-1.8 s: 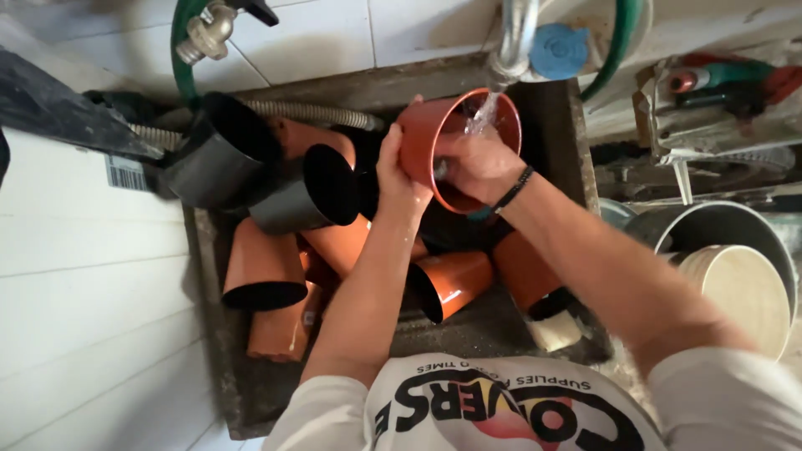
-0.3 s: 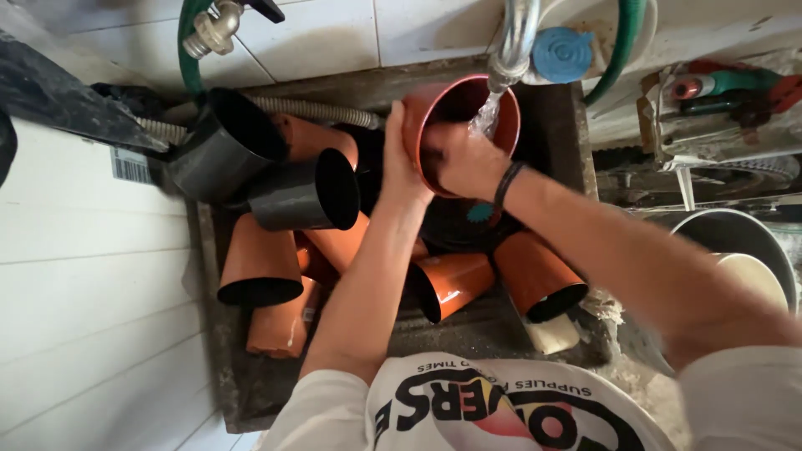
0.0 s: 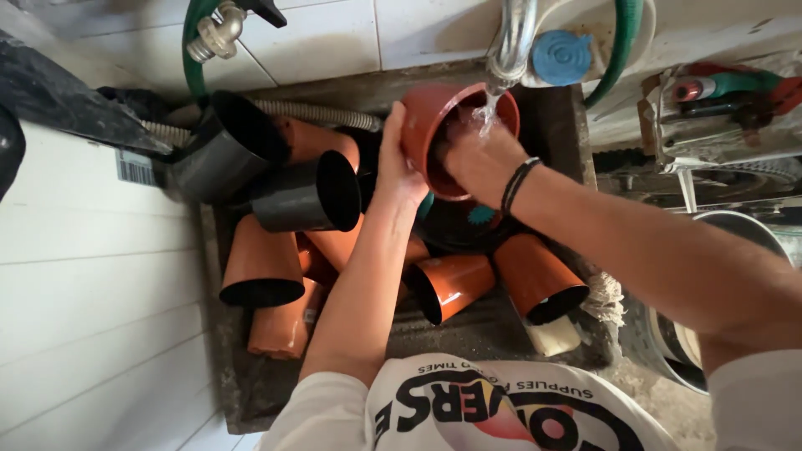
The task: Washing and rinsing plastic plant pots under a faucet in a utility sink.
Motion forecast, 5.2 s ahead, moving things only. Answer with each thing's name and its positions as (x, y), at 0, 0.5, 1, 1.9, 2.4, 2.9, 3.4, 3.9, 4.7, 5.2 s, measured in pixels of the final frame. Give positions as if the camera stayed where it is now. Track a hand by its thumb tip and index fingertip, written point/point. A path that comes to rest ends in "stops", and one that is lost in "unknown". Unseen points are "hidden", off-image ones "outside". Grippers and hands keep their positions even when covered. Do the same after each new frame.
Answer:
red-brown plastic plant pot: (456, 138) (460, 146) (464, 150) (458, 148) (458, 151) (447, 135) (476, 159) (460, 146) (464, 148) (467, 158)
left hand: (403, 100)/(425, 107) (413, 109)/(425, 119) (420, 112)/(437, 128) (389, 111)/(424, 112) (398, 125)/(427, 128) (387, 104)/(416, 100) (428, 149)/(444, 157) (407, 108)/(425, 97) (404, 118)/(424, 103) (410, 105)/(443, 101)
right hand: (465, 158)/(460, 162) (460, 164)/(454, 166) (446, 168)/(440, 169) (420, 170)/(416, 165) (427, 161)/(424, 153) (526, 152)/(504, 144) (514, 152)/(503, 159) (441, 129)/(445, 137) (448, 98)/(443, 107) (452, 103)/(439, 113)

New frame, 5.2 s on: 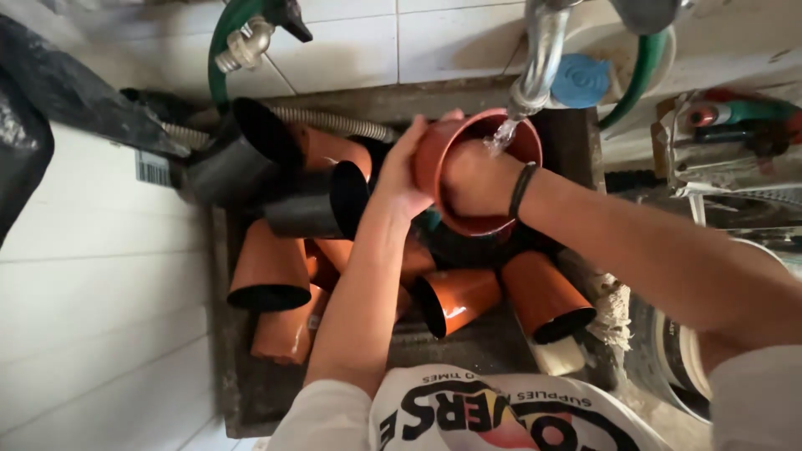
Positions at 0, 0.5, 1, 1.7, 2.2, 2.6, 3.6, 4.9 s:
red-brown plastic plant pot: (476, 169) (461, 171) (473, 168) (468, 154) (501, 160) (472, 161) (466, 160) (475, 146)
grey scouring pad: hidden hidden hidden hidden hidden (550, 183) (484, 172) hidden
left hand: (423, 114)/(456, 113) (428, 120)/(444, 126) (418, 129)/(443, 118) (437, 132)/(437, 105) (486, 143)/(465, 95) (420, 136)/(436, 123) (418, 160)/(429, 113) (420, 111)/(455, 112)
right hand: (465, 115)/(452, 124) (474, 126)/(434, 137) (466, 121)/(434, 133) (455, 123)/(444, 125) (512, 172)/(508, 171) (552, 183)/(557, 179) (409, 169)/(408, 144) (432, 168)/(444, 168)

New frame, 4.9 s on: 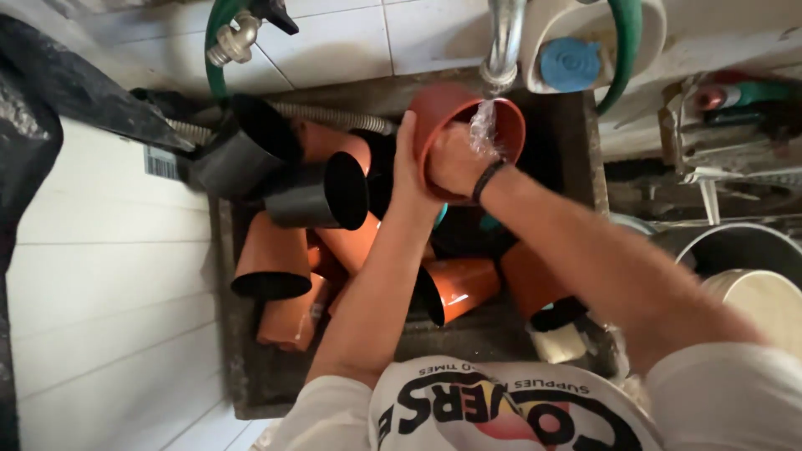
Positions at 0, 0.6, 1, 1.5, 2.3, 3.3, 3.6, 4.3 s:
red-brown plastic plant pot: (464, 138) (459, 139) (463, 142) (451, 157) (470, 163) (449, 156) (463, 158) (466, 157)
left hand: (408, 105)/(444, 105) (388, 106)/(430, 101) (403, 101)/(435, 105) (394, 127)/(429, 120) (421, 125)/(440, 101) (391, 107)/(418, 105) (424, 100)/(435, 110) (414, 111)/(438, 98)
right hand: (424, 161)/(437, 161) (417, 169)/(424, 172) (428, 191)/(441, 201) (504, 209)/(505, 185) (462, 169)/(468, 172) (438, 153)/(442, 153) (453, 154)/(457, 154) (450, 156)/(452, 156)

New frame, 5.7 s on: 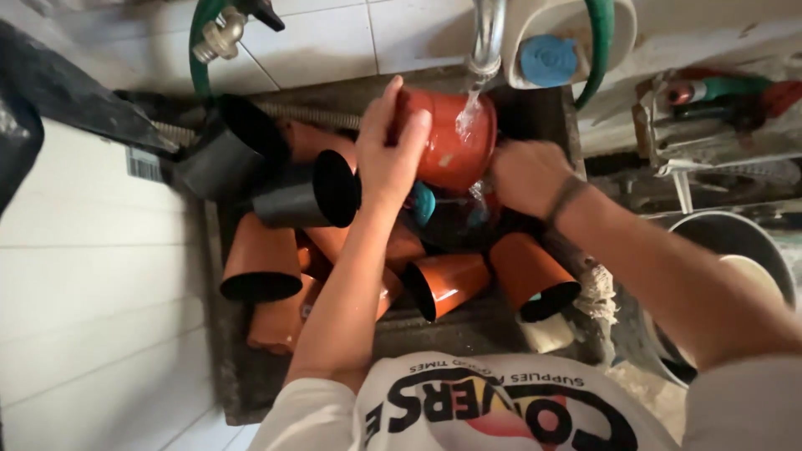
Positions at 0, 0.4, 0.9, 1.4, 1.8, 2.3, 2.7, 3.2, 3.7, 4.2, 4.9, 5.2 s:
red-brown plastic plant pot: (445, 138) (448, 164) (471, 167) (485, 145) (467, 160) (445, 131) (457, 134) (461, 141) (456, 138) (484, 134) (432, 143) (438, 138)
grey scouring pad: hidden (556, 221) (583, 255) (563, 317) (555, 337) (554, 307) stops
left hand: (420, 115)/(400, 83) (384, 141)/(416, 135) (403, 143)/(443, 138) (420, 142)/(451, 132) (395, 125)/(441, 115) (387, 90)/(416, 86) (399, 91)/(424, 91) (407, 95)/(440, 100) (403, 96)/(443, 95) (430, 90)/(464, 89) (376, 125)/(391, 117) (387, 98)/(409, 112)
right hand: (503, 175)/(500, 173) (556, 241)/(567, 234) (591, 279)/(596, 253) (568, 330)/(570, 328) (564, 319)/(567, 321) (411, 224)/(410, 165) (426, 179)/(433, 177) (467, 149)/(441, 129) (458, 222)/(437, 206) (495, 218)/(471, 204) (396, 189)/(411, 172) (456, 168)/(453, 166)

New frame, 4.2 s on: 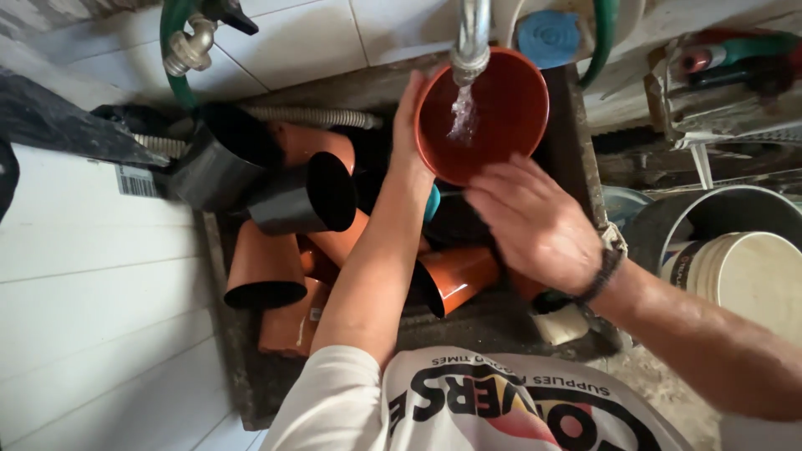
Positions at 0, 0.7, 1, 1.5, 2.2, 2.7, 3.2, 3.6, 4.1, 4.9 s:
red-brown plastic plant pot: (481, 116) (427, 129) (433, 124) (440, 123) (429, 120) (461, 97) (393, 105) (370, 117) (354, 120) (354, 120)
black plastic plant pot: hidden hidden hidden hidden hidden hidden hidden (471, 147) (455, 145) (442, 124)
left hand: (419, 74)/(457, 69) (366, 115)/(382, 105) (375, 85)/(400, 98) (374, 95)/(397, 103) (366, 96)/(402, 98) (397, 116)/(452, 97) (389, 118)/(337, 55) (367, 131)/(331, 91) (438, 124)/(430, 81) (404, 118)/(393, 126)
right hand: (495, 208)/(468, 194) (390, 182)/(406, 163) (452, 156)/(449, 153) (437, 191)/(435, 174) (441, 155)/(419, 131) (487, 149)/(462, 170) (459, 146)/(448, 127) (475, 139)/(472, 124) (476, 101)/(468, 89) (458, 100)/(447, 100)

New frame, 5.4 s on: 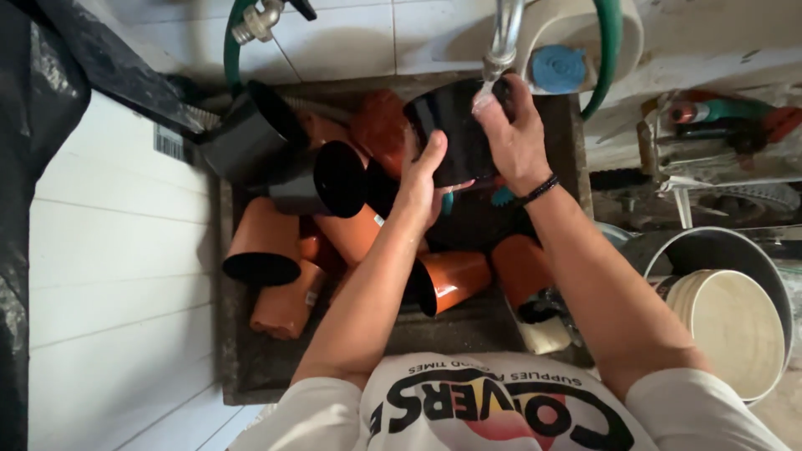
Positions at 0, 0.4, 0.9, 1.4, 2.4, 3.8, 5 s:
black plastic plant pot: (456, 132) (451, 128) (479, 127) (479, 135) (469, 136) (463, 117) (464, 104)
grey scouring pad: (549, 304) (549, 304) (549, 304) (535, 315) (463, 149) hidden hidden
left hand: (442, 134)/(430, 113) (393, 128)/(417, 127) (405, 114)/(435, 107) (430, 115)/(471, 109) (408, 105)/(454, 100) (433, 84)/(445, 93) (397, 105)/(416, 132)
right hand: (481, 99)/(496, 82) (492, 83)/(504, 100) (449, 178)/(451, 151) (556, 306)/(557, 311) (467, 159)/(465, 119) (437, 144)/(447, 140) (463, 138)/(456, 125)

